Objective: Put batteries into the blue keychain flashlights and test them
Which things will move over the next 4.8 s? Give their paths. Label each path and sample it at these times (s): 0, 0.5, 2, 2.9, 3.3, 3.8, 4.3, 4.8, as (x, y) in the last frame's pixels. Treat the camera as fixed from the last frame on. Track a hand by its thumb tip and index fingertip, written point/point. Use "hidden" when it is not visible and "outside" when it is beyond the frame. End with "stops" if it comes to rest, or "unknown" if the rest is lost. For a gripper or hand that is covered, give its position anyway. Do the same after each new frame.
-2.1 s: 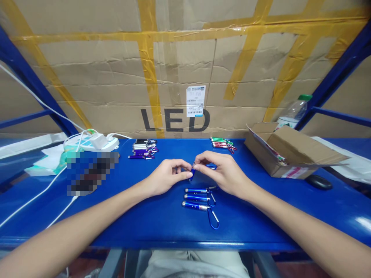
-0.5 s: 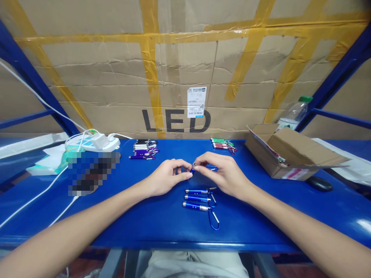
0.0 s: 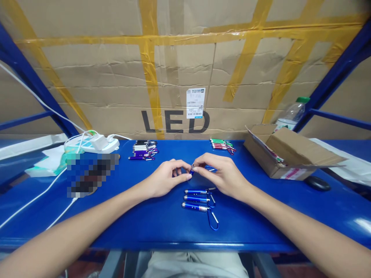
left hand: (192, 176)/(193, 173) (192, 176)/(193, 173) (190, 172)/(192, 169) (191, 173)/(192, 170) (192, 173)/(193, 170) (192, 173)/(193, 167) (193, 177)/(192, 169) (186, 170)/(188, 168)
right hand: (196, 168)/(195, 170) (196, 168)/(195, 170) (195, 168)/(197, 170) (196, 165)/(195, 168) (196, 165)/(196, 168) (197, 164)/(197, 166) (196, 166)/(197, 168) (207, 155)/(208, 159)

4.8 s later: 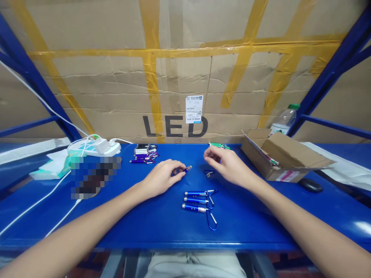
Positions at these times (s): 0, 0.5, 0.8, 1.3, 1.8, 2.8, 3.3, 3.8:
blue keychain flashlight with carabiner: (195, 193) (194, 194) (194, 187) (197, 178) (198, 182) (193, 188) stops
blue keychain flashlight with carabiner: (195, 200) (195, 200) (195, 200) (195, 200) (195, 200) (195, 200) (197, 186) (200, 193)
left hand: (185, 173)/(188, 171) (185, 174)/(188, 173) (186, 177)/(188, 175) (183, 163)/(185, 161) (176, 151)/(181, 157) (181, 159)/(182, 159) stops
right hand: (206, 158)/(206, 162) (196, 196)/(199, 194) (197, 187)/(197, 188) (200, 177)/(194, 181) (199, 185)/(197, 187) (197, 203)/(198, 201) (199, 188)/(194, 192) (201, 196)/(208, 202)

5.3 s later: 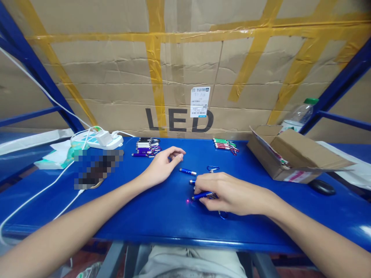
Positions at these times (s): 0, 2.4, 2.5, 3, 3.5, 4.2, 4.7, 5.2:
left hand: (184, 155)/(186, 154) (189, 168)/(190, 168) stops
right hand: (202, 201)/(200, 203) (274, 159)/(275, 159) (274, 158)/(273, 159) (275, 162)/(262, 156) (271, 159)/(266, 157) (271, 157)/(271, 160) (275, 156)/(272, 157) (278, 159)/(278, 163)

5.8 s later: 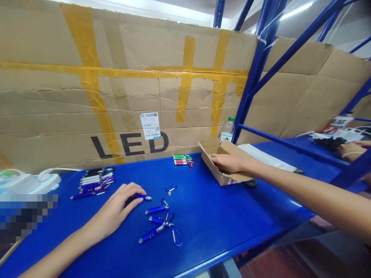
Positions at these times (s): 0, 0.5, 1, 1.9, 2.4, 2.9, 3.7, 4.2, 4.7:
right hand: (217, 167)/(211, 167) (213, 151)/(213, 154) (197, 190)/(193, 194) (225, 163)/(223, 163) (224, 161)/(221, 163) (208, 172)/(207, 171) (223, 172)/(219, 170) (222, 167)/(219, 164) (220, 170)/(216, 168)

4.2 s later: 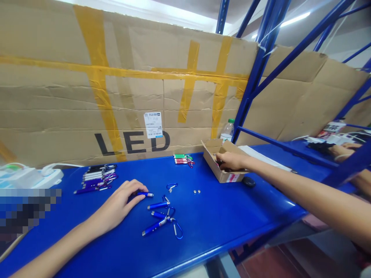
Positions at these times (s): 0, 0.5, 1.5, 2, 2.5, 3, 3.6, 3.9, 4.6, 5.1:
right hand: (221, 167)/(218, 164) (219, 169)/(215, 168) (225, 167)/(223, 167) (224, 168)/(221, 167) (221, 169)/(220, 169) (198, 182)/(201, 183) (190, 184)/(192, 186) (190, 183)/(191, 186) (163, 189)/(161, 192) (154, 195)/(156, 193)

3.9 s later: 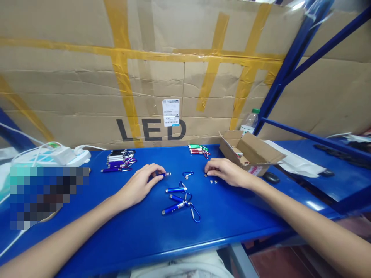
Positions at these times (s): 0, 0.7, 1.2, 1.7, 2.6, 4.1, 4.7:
blue keychain flashlight without end cap: (163, 175) (166, 175) (162, 174) (156, 171) (159, 166) (165, 172) (165, 173)
left hand: (163, 174)/(166, 174) (165, 175)/(167, 175) (162, 173)/(165, 173) (158, 170)/(160, 170) (161, 167)/(162, 165) (165, 174)/(168, 170) (165, 175)/(169, 172)
right hand: (207, 172)/(208, 175) (180, 175)/(177, 177) (171, 180)/(172, 178) (171, 176)/(172, 176) (204, 175)/(203, 176) (200, 161)/(201, 161) (207, 172)/(206, 173)

